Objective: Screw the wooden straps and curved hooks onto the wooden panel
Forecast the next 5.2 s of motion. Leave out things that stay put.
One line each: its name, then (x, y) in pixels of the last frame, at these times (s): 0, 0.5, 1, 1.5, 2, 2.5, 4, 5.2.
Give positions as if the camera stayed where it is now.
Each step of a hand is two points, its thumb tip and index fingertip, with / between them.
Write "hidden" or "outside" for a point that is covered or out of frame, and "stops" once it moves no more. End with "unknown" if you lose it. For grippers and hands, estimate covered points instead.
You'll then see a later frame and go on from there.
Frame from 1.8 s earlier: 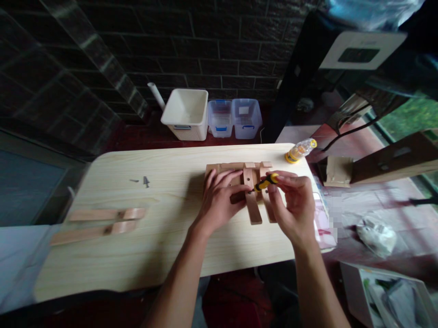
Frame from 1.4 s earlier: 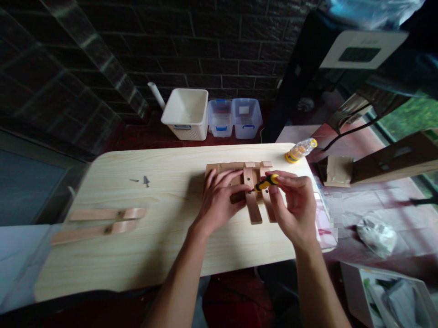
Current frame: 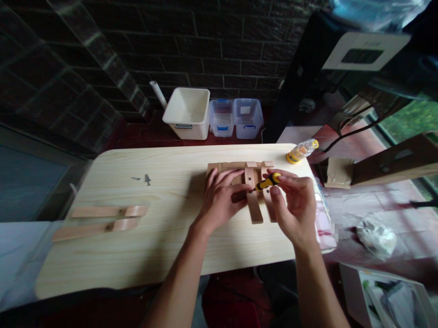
right hand: (274, 190)/(278, 183) (272, 190)/(280, 184) (275, 189)/(280, 184) (277, 189)/(281, 186) (273, 189)/(277, 183) (272, 189)/(277, 182) (275, 191)/(280, 185) (268, 191)/(268, 179)

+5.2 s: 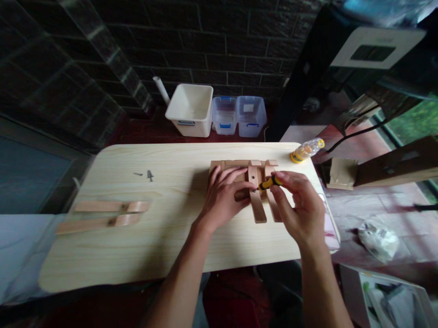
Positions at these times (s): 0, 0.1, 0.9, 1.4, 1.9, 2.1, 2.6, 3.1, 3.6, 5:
right hand: (274, 190)/(274, 178) (275, 191)/(277, 178) (277, 191)/(278, 175) (279, 190)/(281, 177) (280, 190)/(283, 179) (279, 189)/(283, 179) (273, 195)/(277, 184) (275, 194)/(279, 184) (275, 192)/(279, 182) (274, 189)/(280, 176)

